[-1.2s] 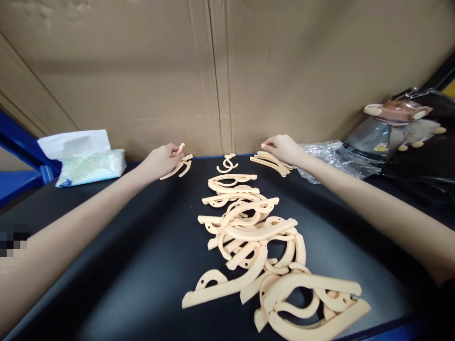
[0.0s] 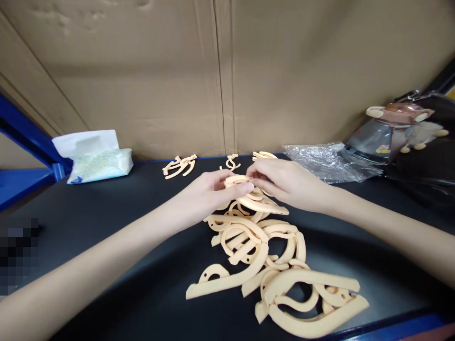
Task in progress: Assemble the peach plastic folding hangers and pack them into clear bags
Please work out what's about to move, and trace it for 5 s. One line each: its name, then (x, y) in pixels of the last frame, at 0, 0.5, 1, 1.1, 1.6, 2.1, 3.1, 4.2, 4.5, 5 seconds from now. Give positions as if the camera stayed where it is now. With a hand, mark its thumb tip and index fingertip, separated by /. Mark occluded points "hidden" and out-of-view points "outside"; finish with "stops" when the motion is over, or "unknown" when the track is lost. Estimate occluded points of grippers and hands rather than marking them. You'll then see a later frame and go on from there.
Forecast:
peach folding hanger: (256, 197) (264, 156) (283, 166) (284, 165) (336, 211) (385, 242) hidden (184, 214) (215, 187) (237, 160)
peach hanger end piece: hidden hidden (243, 164) (240, 166) (248, 196) (261, 189) (180, 166) hidden hidden hidden
peach hanger inner arm: hidden hidden hidden hidden hidden hidden hidden (276, 134) (266, 150) hidden
peach hanger hook: hidden hidden hidden hidden hidden hidden hidden (230, 233) (231, 197) (204, 177)
left hand: (257, 185)/(253, 192) (236, 187)/(236, 199) (237, 172)/(222, 178) (237, 165)/(225, 176) (258, 172)/(263, 182) (269, 179)/(273, 190) (227, 120)/(255, 158) (248, 191)/(241, 215) (244, 164)/(216, 176) (223, 147)/(238, 137)
right hand: (251, 180)/(253, 186) (285, 158)/(282, 148) (307, 173)/(300, 165) (312, 176)/(303, 164) (287, 176)/(280, 167) (289, 168)/(278, 170) unknown

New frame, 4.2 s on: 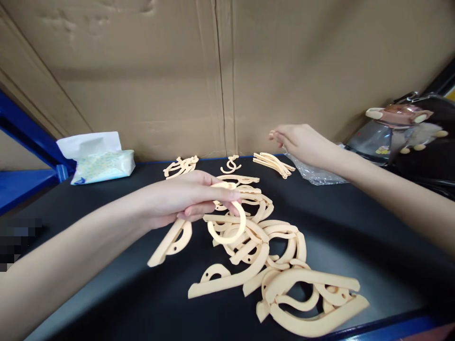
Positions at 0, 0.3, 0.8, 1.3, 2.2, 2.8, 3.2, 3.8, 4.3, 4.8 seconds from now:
peach folding hanger: (186, 214) (217, 188) (238, 162) (236, 143) (254, 127) (281, 171) (290, 157) (260, 141) (250, 158) (252, 159)
peach hanger inner arm: (276, 135) (266, 151) hidden hidden hidden hidden hidden hidden hidden hidden
peach hanger hook: (231, 232) (232, 198) (205, 178) (203, 176) (206, 162) (231, 180) (226, 154) hidden hidden hidden
left hand: (249, 192)/(242, 215) (245, 165)/(217, 177) (224, 149)/(239, 139) (225, 151)/(237, 146) (217, 138)/(219, 143) (243, 162)/(243, 178) (235, 144)/(233, 150) (235, 132)/(245, 160) (244, 160)/(246, 162) (248, 167)/(240, 143)
right hand: (276, 143)/(265, 145) (265, 151)/(263, 153) (244, 151)/(244, 174) (243, 160)/(246, 167) (254, 149)/(253, 140) (263, 156)/(256, 160) (272, 132)/(261, 134) (280, 125)/(283, 120) (255, 158)/(252, 163) (263, 162)/(258, 165)

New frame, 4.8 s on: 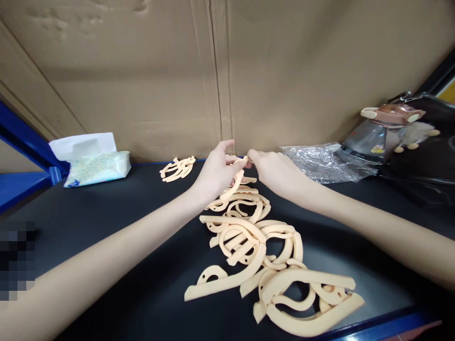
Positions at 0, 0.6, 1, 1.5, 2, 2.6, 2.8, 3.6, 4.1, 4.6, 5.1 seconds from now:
peach folding hanger: (249, 159) (266, 151) hidden hidden hidden hidden hidden hidden hidden hidden hidden
peach folding hanger: (230, 184) (230, 184) (230, 184) (227, 166) (246, 130) (290, 152) (299, 184) (244, 192) (218, 196) (213, 256) (220, 240)
peach hanger end piece: hidden hidden hidden hidden hidden (230, 143) (219, 175) (179, 167) (176, 173) stops
peach hanger inner arm: hidden hidden hidden hidden hidden hidden hidden hidden (243, 142) (255, 143) (264, 144)
peach hanger hook: hidden hidden hidden hidden hidden hidden hidden hidden (254, 177) (246, 258) (242, 236)
left hand: (244, 168)/(237, 143) (186, 154)/(181, 158) (210, 168)/(198, 179) (226, 173)/(220, 160) (250, 126)/(246, 143) (241, 120)/(243, 135) (251, 142)/(248, 160) (190, 156)/(181, 159) (231, 152)/(249, 169) (249, 205)/(239, 225) (242, 196)/(241, 211)
right hand: (260, 162)/(255, 165) (265, 150)/(262, 148) (238, 178)/(244, 180) (237, 163)/(238, 166) (244, 115)/(242, 123) (262, 116)/(258, 121) (260, 144)/(255, 150) unknown

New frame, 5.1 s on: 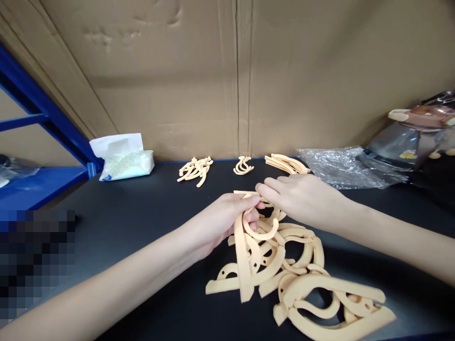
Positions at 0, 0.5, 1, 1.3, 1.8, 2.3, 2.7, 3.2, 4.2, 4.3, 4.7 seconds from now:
peach folding hanger: (240, 237) (219, 219) (229, 206) (229, 211) (258, 146) (282, 192) (307, 165) (284, 154) (251, 172) (250, 171) (284, 143)
peach hanger hook: (262, 234) (241, 219) (200, 226) (207, 231) (215, 183) (232, 213) (235, 171) hidden hidden hidden (233, 175)
left hand: (263, 195)/(263, 210) (247, 180)/(242, 202) (228, 166)/(235, 179) (214, 160)/(238, 154) (220, 158)/(240, 173) (252, 193)/(245, 212) (249, 161)/(245, 169) (247, 142)/(255, 158) (242, 176)/(247, 184) (243, 177)/(247, 185) (219, 154)/(218, 159)
right hand: (272, 193)/(273, 199) (291, 150)/(289, 153) (272, 150)/(271, 153) (228, 193)/(229, 207) (256, 150)/(249, 150) (259, 182)/(256, 189) (273, 143)/(267, 152) (284, 131)/(283, 127) (258, 174)/(250, 175) (261, 174)/(251, 174) (283, 143)/(277, 147)

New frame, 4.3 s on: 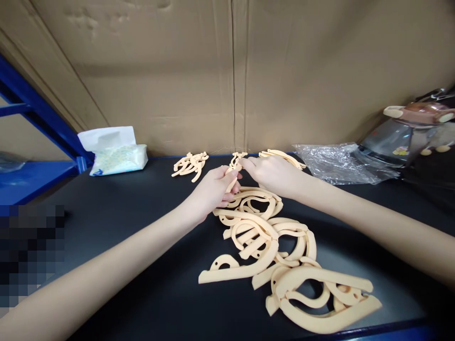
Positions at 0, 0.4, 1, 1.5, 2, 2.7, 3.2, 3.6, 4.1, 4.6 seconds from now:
peach folding hanger: (245, 167) (279, 139) (272, 151) hidden hidden hidden hidden hidden hidden hidden
peach folding hanger: hidden hidden hidden (252, 202) (252, 202) (260, 200) (260, 194) (313, 166) (292, 211) (342, 224)
peach hanger end piece: hidden hidden hidden hidden hidden hidden hidden hidden (248, 192) (237, 207)
peach hanger hook: hidden hidden hidden hidden hidden hidden hidden hidden (277, 246) (304, 242)
left hand: (237, 173)/(241, 181) (213, 149)/(213, 154) (210, 168)/(189, 151) (204, 166)/(201, 157) (221, 174)/(219, 163) (239, 213)/(238, 212) (240, 210)/(237, 210) (241, 205)/(241, 202) (235, 183)/(240, 191) (254, 180)/(253, 191)
right hand: (256, 169)/(246, 170) (279, 139)/(272, 143) (269, 148)/(266, 150) (262, 186)/(261, 182) (262, 195)/(262, 190) (267, 192)/(268, 194) (267, 185)/(273, 182) (297, 152)/(299, 153) (270, 188)/(264, 185) (270, 178)/(270, 178)

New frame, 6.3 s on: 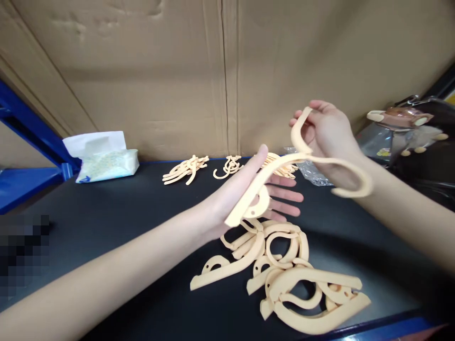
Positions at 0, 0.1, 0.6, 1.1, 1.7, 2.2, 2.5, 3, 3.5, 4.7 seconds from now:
peach folding hanger: (277, 166) (257, 185) (226, 185) (223, 203) (208, 192) (208, 194) (214, 197) (234, 159) (250, 165) (291, 167)
peach hanger inner arm: (298, 130) (293, 129) (271, 167) (255, 199) (257, 157) hidden hidden hidden hidden hidden
peach hanger hook: (359, 185) (306, 193) (258, 213) (243, 238) (244, 211) (220, 206) (223, 188) (216, 186) (235, 204) hidden
left hand: (270, 144)/(300, 186) (272, 154)/(294, 186) (256, 183)/(247, 197) (260, 204)/(235, 223) (243, 195)/(203, 212) (218, 110)/(214, 190) (210, 132)/(203, 178) (217, 139)/(229, 158) (248, 168)/(249, 187) unknown

